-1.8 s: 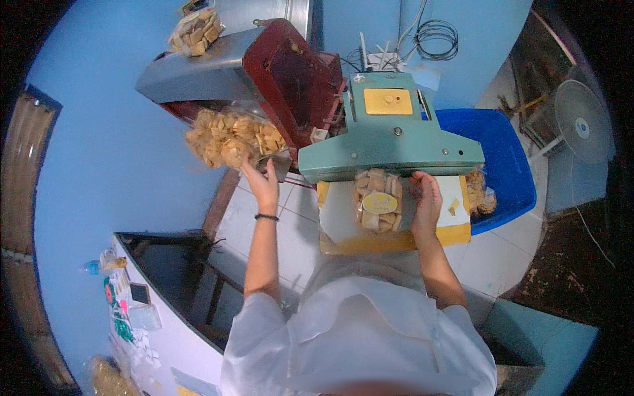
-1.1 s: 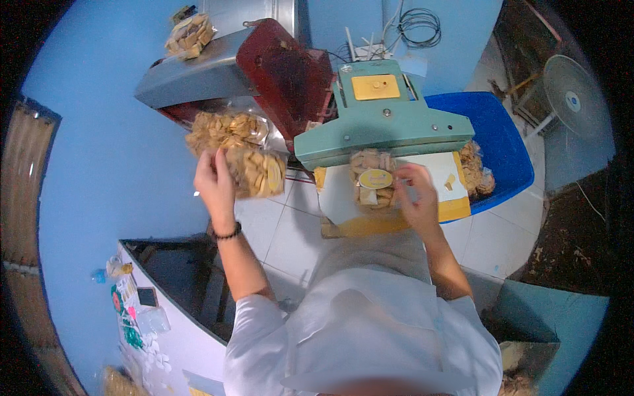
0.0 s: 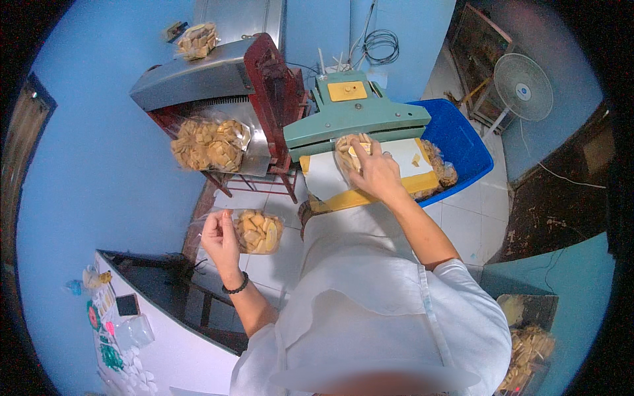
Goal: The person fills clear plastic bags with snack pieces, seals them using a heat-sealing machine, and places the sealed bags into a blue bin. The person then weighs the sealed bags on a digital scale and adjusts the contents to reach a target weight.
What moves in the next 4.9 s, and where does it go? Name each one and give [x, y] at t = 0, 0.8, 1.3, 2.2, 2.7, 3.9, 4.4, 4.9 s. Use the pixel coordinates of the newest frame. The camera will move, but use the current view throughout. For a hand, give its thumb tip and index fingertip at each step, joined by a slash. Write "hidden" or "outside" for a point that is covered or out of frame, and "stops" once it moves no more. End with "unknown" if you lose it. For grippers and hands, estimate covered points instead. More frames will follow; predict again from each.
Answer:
clear snack bag with yellow label: [353, 155] [444, 171] stops
clear snack bag with yellow label: [257, 232] [345, 151] [338, 165] [332, 168] [329, 176] [321, 182] [305, 182] [331, 172]
left hand: [225, 211]/[231, 216] [333, 142]/[327, 142] [347, 188]/[311, 146] [317, 167]/[319, 157] [311, 165]/[313, 163] [296, 154]/[287, 151] [270, 182]/[276, 172] [294, 152]/[304, 156]
right hand: [353, 171]/[357, 140] [383, 175]/[392, 133] [339, 195]/[349, 150] [344, 161]/[335, 150] [339, 155]/[335, 150] [333, 153]/[324, 153] [298, 153]/[294, 162] [345, 145]/[337, 146]

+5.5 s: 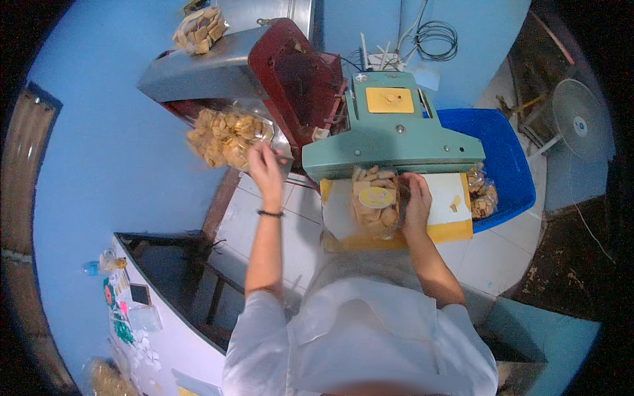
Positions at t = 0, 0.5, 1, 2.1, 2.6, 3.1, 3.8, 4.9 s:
clear snack bag with yellow label: [376, 200] [375, 206] [375, 198] [376, 202] [442, 219] [483, 226] stops
clear snack bag with yellow label: [254, 128] [262, 127] [274, 201] [260, 281] [265, 277] [360, 238] [353, 223] [351, 244]
left hand: [270, 148]/[270, 146] [230, 110]/[229, 111] [217, 183]/[220, 178] [235, 263]/[239, 261] [239, 256]/[240, 252] [351, 245]/[349, 221] [355, 233]/[331, 198] [335, 220]/[336, 218]
right hand: [412, 177]/[404, 177] [429, 183]/[420, 183] [389, 214]/[397, 195] [370, 214]/[386, 180] [445, 234]/[462, 208] [384, 241]/[400, 195] [371, 231]/[372, 206] [365, 224]/[362, 218]

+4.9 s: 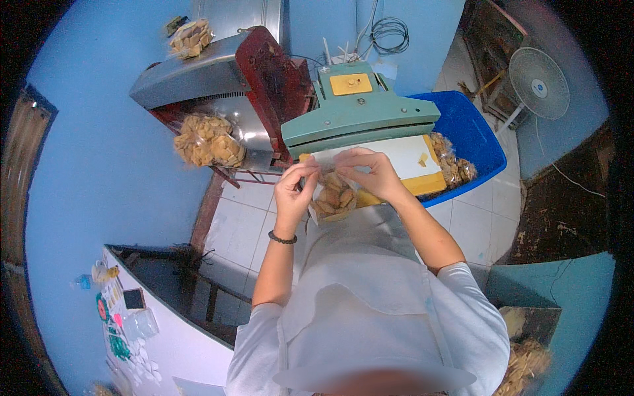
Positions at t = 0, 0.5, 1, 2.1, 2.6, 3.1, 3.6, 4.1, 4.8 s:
clear snack bag with yellow label: [334, 195] [333, 202] [323, 189] [317, 193] [323, 190] [327, 192] [322, 191] [307, 182] [364, 159]
left hand: [316, 176]/[317, 173] [319, 166]/[304, 168] [292, 169]/[295, 165] [294, 175]/[293, 176] [311, 175]/[294, 162] [308, 172]/[307, 167] [291, 161]/[291, 158] [267, 181]/[277, 169] [329, 142]/[337, 146]
right hand: [343, 172]/[339, 168] [339, 158]/[344, 158] [333, 156]/[321, 158] [320, 165]/[318, 161] [333, 168]/[331, 161] [338, 160]/[337, 158] [336, 157]/[326, 156] [302, 149]/[298, 155] [386, 135]/[380, 135]

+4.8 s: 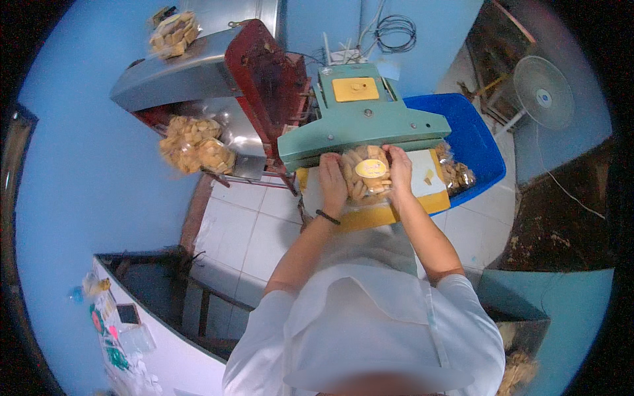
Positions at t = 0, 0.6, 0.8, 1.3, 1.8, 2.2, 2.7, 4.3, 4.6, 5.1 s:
clear snack bag with yellow label: [367, 174] [367, 176] [368, 176] [373, 175] [364, 181] [359, 185] [382, 200] [465, 203] stops
clear snack bag with yellow label: [216, 157] [219, 154] [238, 158] [248, 245] [246, 243] [250, 274] [241, 270] [329, 206] [332, 204] [335, 217]
left hand: [330, 157]/[338, 160] [218, 157]/[214, 156] [218, 175]/[216, 175] [215, 217]/[215, 217] [220, 238]/[220, 236] [221, 257]/[222, 256] [214, 257]/[215, 254] [318, 205]/[310, 180] [315, 196]/[321, 186] [312, 196]/[314, 196]
right hand: [391, 148]/[384, 148] [388, 168]/[384, 165] [388, 172]/[385, 169] [385, 191]/[392, 168] [351, 200]/[367, 154] [356, 188]/[368, 148] [383, 210]/[391, 171] [347, 199]/[341, 183] [343, 192]/[337, 181] [348, 189]/[344, 182]

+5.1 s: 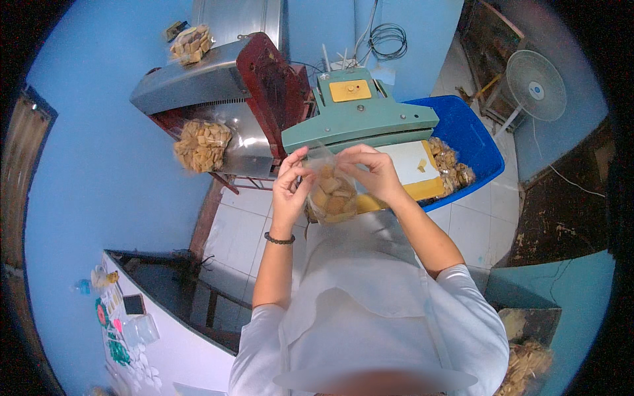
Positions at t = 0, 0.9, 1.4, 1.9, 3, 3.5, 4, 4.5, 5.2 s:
clear snack bag with yellow label: [333, 195] [336, 196] [334, 202] [320, 189] [354, 162] [360, 169] [358, 166] [350, 158] [350, 158]
clear snack bag with yellow label: [212, 136] [212, 136] [212, 136] [212, 136] [212, 136] [212, 136] [233, 131] [292, 192] [303, 193]
left hand: [312, 177]/[313, 177] [328, 173]/[311, 150] [312, 177]/[312, 175] [295, 165]/[292, 162] [329, 153]/[332, 154] [211, 135]/[203, 134] [208, 119]/[208, 121] [265, 163]/[256, 147] [305, 203]/[281, 182]
right hand: [343, 169]/[339, 163] [342, 169]/[338, 159] [344, 169]/[341, 167] [334, 160]/[326, 158] [379, 143]/[373, 142] [390, 156]/[386, 157] [389, 155]/[385, 155] [306, 228]/[304, 166] [315, 200]/[311, 179]

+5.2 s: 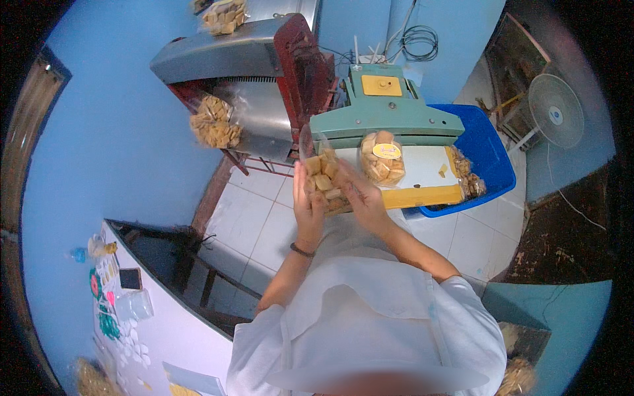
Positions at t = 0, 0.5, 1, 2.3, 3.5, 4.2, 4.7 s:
clear snack bag with yellow label: [382, 157] [382, 157] [382, 157] [382, 153] [487, 170] hidden hidden
clear snack bag with yellow label: [326, 181] [337, 192] [335, 203] [322, 200] [368, 186] [352, 184] [326, 185]
left hand: [328, 192]/[305, 167] [321, 189]/[319, 189] [321, 176]/[320, 174] [306, 187]/[307, 185] [356, 170]/[357, 167] [332, 145]/[327, 143] [295, 186]/[297, 172]
right hand: [340, 190]/[338, 168] [345, 177]/[341, 170] [344, 176]/[340, 171] [364, 173]/[376, 141] [383, 174]/[385, 155] [372, 146]/[365, 140] [321, 148]/[313, 154]

